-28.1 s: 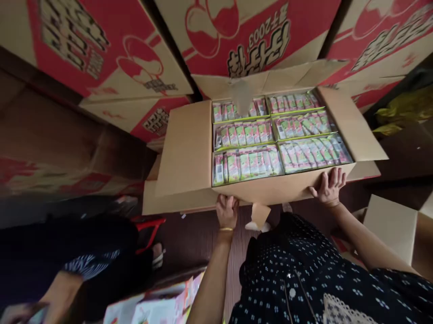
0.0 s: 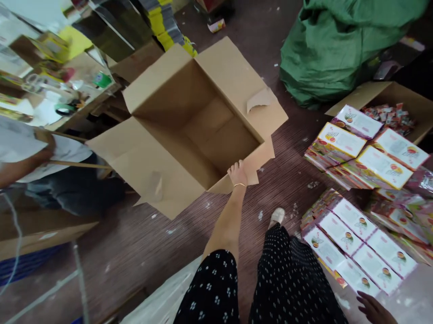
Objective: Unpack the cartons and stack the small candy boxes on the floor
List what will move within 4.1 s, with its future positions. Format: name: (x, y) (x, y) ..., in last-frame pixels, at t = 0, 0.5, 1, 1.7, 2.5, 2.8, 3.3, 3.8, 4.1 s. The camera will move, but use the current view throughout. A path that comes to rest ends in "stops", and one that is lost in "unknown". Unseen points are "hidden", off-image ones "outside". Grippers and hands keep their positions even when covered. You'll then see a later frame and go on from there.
large brown cardboard carton with red print: (193, 126) (247, 169) (288, 202) stops
pink and yellow grapefruit candy box: hidden hidden hidden (349, 288) (346, 285) (347, 285) (342, 280) (339, 280) (377, 322)

